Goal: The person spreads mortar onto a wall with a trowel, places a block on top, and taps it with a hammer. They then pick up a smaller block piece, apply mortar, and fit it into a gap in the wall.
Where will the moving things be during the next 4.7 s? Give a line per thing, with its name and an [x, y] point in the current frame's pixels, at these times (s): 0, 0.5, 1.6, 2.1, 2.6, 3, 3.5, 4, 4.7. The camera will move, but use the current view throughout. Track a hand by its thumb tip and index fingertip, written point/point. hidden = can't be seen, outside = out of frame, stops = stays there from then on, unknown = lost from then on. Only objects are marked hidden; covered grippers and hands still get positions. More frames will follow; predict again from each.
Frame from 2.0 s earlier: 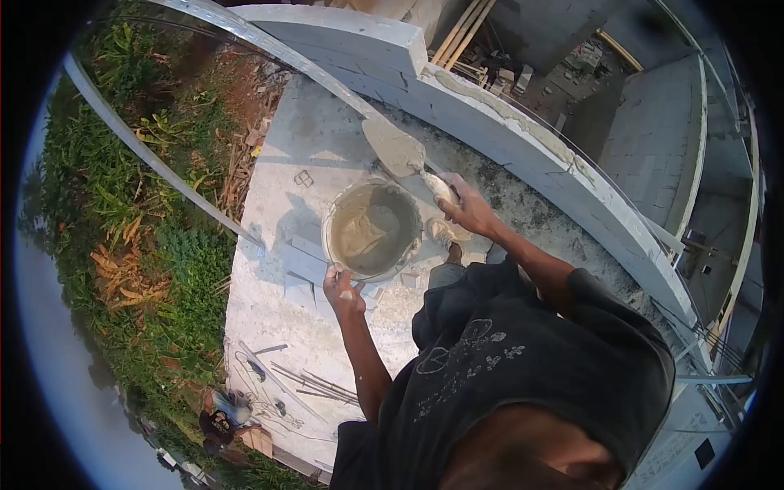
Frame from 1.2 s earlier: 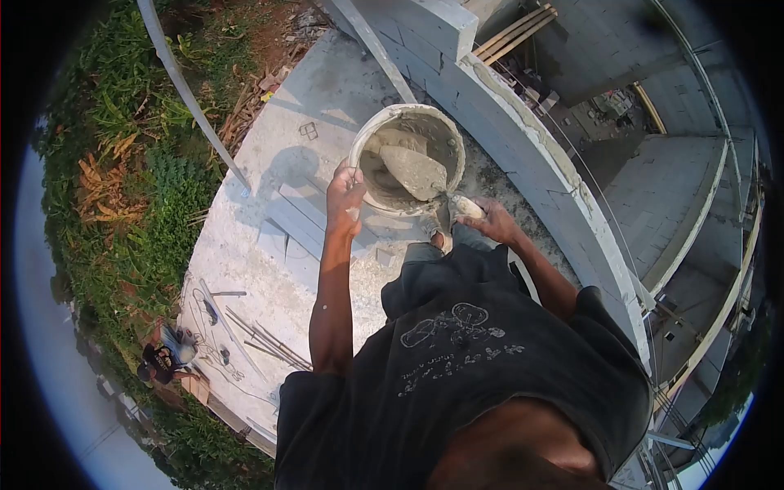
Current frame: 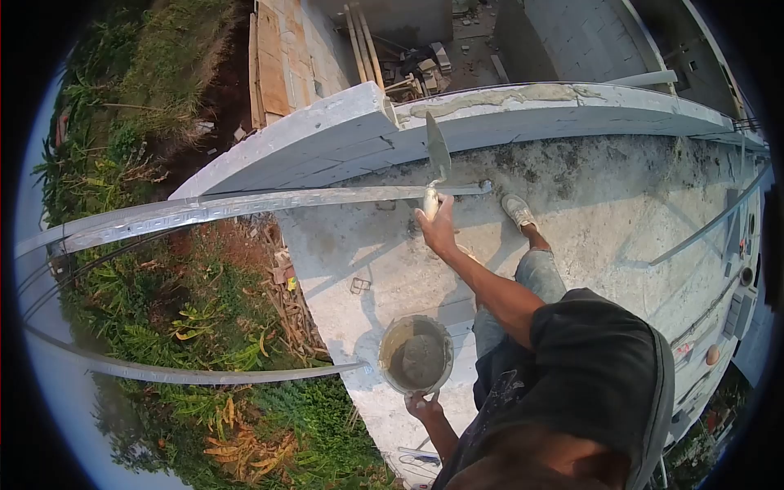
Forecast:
mortar bucket: [415, 354] [408, 319] [463, 300] [469, 265] stops
trowel with pale handle: [436, 165] [415, 169] [479, 279] [476, 259] stops
large light gray concrete block: [457, 315] [457, 315] [457, 315] [457, 315] [474, 351] [460, 365] [436, 377] [404, 394] [384, 388]
left hand: [416, 392]/[408, 389] [415, 368]/[403, 363] [470, 322]/[457, 322] [484, 286]/[476, 288] [576, 321]/[577, 328] [580, 322]/[582, 324] [597, 353]/[598, 352] [556, 379]/[560, 374] [553, 393]/[562, 385]
right hand: [418, 213]/[438, 197] [412, 227]/[430, 211] [526, 275]/[506, 263] [564, 274]/[555, 266] [502, 325]/[491, 312] [496, 334]/[484, 320] [428, 398]/[405, 393] [409, 392]/[379, 384] [382, 396]/[355, 387]

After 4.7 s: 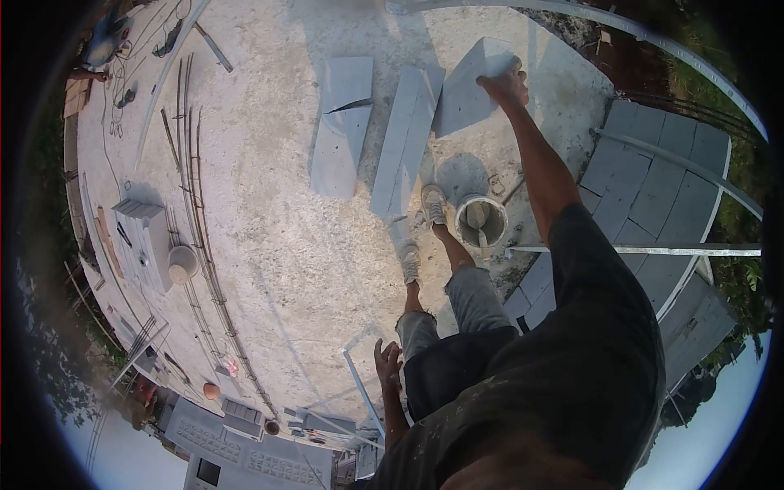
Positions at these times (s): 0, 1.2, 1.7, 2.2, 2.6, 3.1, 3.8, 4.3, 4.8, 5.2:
large light gray concrete block: [475, 86] [486, 484] [498, 444] [572, 440] [608, 421] [614, 390] [611, 386] [610, 391] [612, 405] [615, 404]
left hand: [394, 346]/[380, 341] [396, 325]/[417, 333] [542, 391]/[531, 355] [663, 432]/[659, 417] [675, 382]/[665, 381] [659, 333]/[649, 330] [653, 330]/[642, 332] [643, 350]/[638, 339] [600, 365]/[600, 382] [609, 364]/[606, 377]
right hand: [478, 82]/[518, 59] outside [491, 476]/[498, 459] [510, 473]/[511, 469] [551, 449]/[554, 450] [556, 416]/[561, 414] [550, 408]/[555, 407] [548, 406]/[554, 406] [551, 415]/[563, 413] [550, 414]/[562, 411]

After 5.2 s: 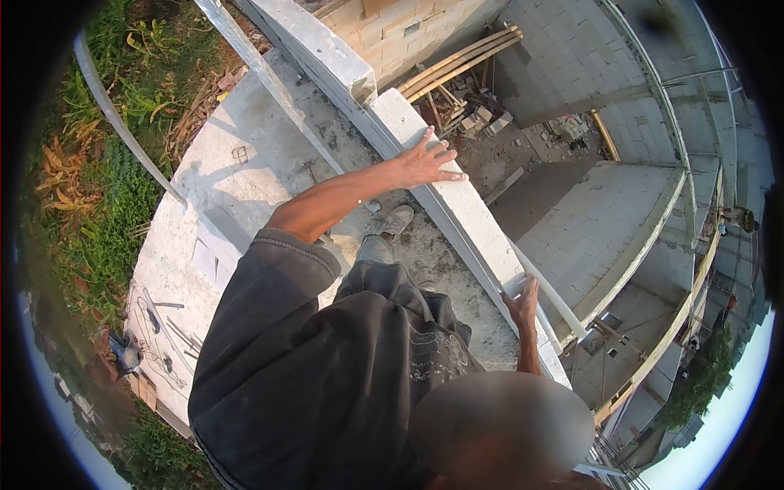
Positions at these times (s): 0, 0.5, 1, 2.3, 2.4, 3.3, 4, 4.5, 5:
large light gray concrete block: [456, 196] [445, 180] [443, 177] [441, 184] [441, 184] [445, 180] [456, 181] stops
left hand: [431, 169]/[466, 176] [419, 154]/[454, 160] [415, 150]/[453, 158] [411, 149]/[453, 156] [412, 149]/[454, 156] [365, 260]/[351, 226] [343, 337]/[322, 328] [320, 333]/[303, 336] [310, 322]/[296, 326]
right hand: [503, 296]/[526, 272] [501, 282]/[522, 257] [500, 281]/[521, 257] [502, 283]/[522, 250] [503, 284]/[521, 251] [492, 307]/[509, 288] [400, 309]/[400, 302] [317, 202]/[323, 197] [311, 197]/[321, 194]

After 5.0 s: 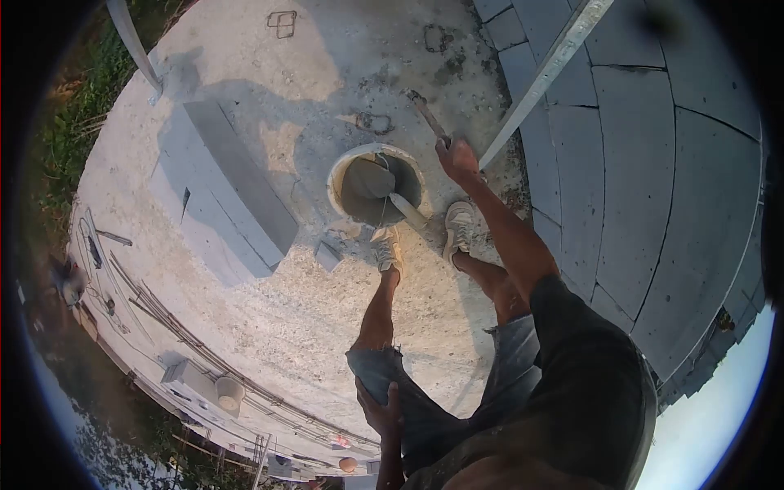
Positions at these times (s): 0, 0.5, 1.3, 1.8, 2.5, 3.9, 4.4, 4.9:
large light gray concrete block: [729, 233] [729, 233] [707, 274] [709, 277] [693, 287] [693, 267] stops
claw hammer with wooden handle: [430, 119] hidden [738, 342] [739, 349] [593, 446] hidden [740, 382] [628, 425]
left hand: [396, 386]/[358, 379] [609, 411]/[646, 362] [741, 245]/[759, 238] [748, 248]/[762, 243] [703, 318]/[714, 326] [746, 236]/[756, 243] [749, 231]/[756, 240] [737, 268]/[751, 250]

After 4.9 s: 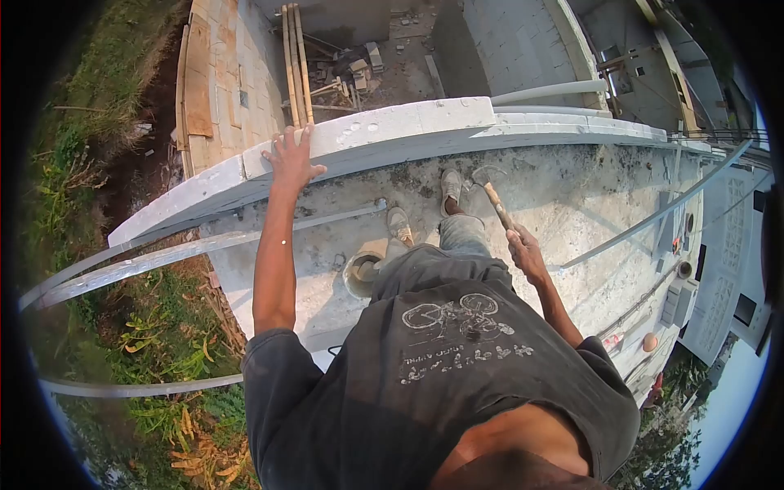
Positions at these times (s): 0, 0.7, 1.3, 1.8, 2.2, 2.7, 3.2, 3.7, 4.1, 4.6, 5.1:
large light gray concrete block: [368, 135] [385, 128] [396, 126] [389, 129] [371, 132] [363, 133] [368, 136] [412, 144] stops
claw hammer with wooden handle: [496, 202] [506, 161] [519, 185] [501, 239] [417, 170] [405, 92] [403, 117] [499, 216] [478, 199] [429, 209] [429, 209]
left hand: [319, 169]/[309, 127] [399, 136]/[418, 104] [398, 135]/[417, 105] [362, 156]/[363, 119] [318, 174]/[311, 139] [306, 177]/[308, 143] [306, 172]/[308, 138] [389, 306]/[366, 303] [477, 339]/[467, 333] [387, 325]/[386, 334] [372, 281]/[374, 282]
right hand: [510, 229]/[508, 222] [537, 155]/[534, 151] [542, 162]/[537, 167] [547, 205]/[546, 197] [449, 163]/[443, 134] [393, 147]/[396, 121] [418, 155]/[422, 134] [513, 245]/[517, 237] [515, 241]/[506, 231] [514, 305]/[519, 286] [520, 307]/[527, 293]

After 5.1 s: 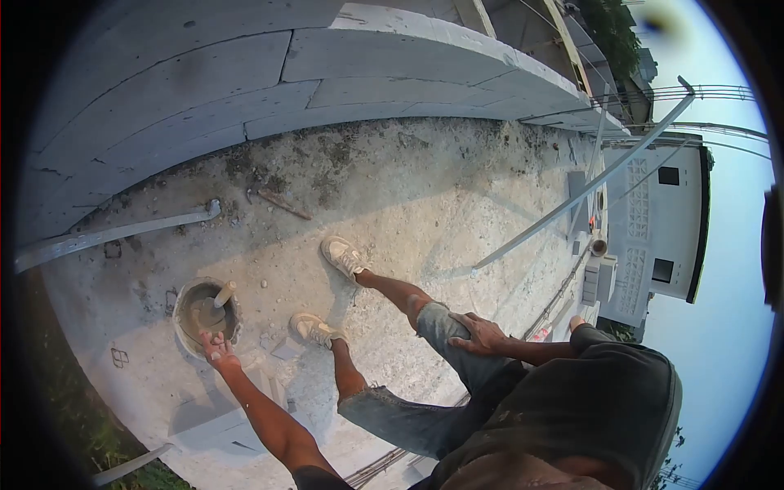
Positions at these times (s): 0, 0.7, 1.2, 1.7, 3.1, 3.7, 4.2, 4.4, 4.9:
mortar bucket: [206, 318] [519, 353] [614, 355] [590, 326] [566, 178] [601, 245] [610, 263] [585, 234] [483, 127]
trowel with pale handle: [217, 304] [437, 295] [548, 317] [533, 326] [393, 211] [461, 157] [469, 233] [468, 220] [442, 127]
left hand: [198, 331]/[207, 330] [617, 407]/[587, 394] [649, 353]/[619, 324] [643, 313]/[611, 306] [701, 198]/[687, 190] [707, 293]/[700, 286] [699, 314]/[692, 315] [678, 293]/[666, 284] [583, 151]/[542, 154]
right hand: [454, 340]/[457, 313] [570, 430]/[595, 393] [670, 377]/[661, 364] [662, 357]/[654, 342] [609, 198]/[601, 168] [660, 198]/[661, 186] [642, 253]/[622, 232] [632, 243]/[611, 224] [602, 120]/[588, 122]

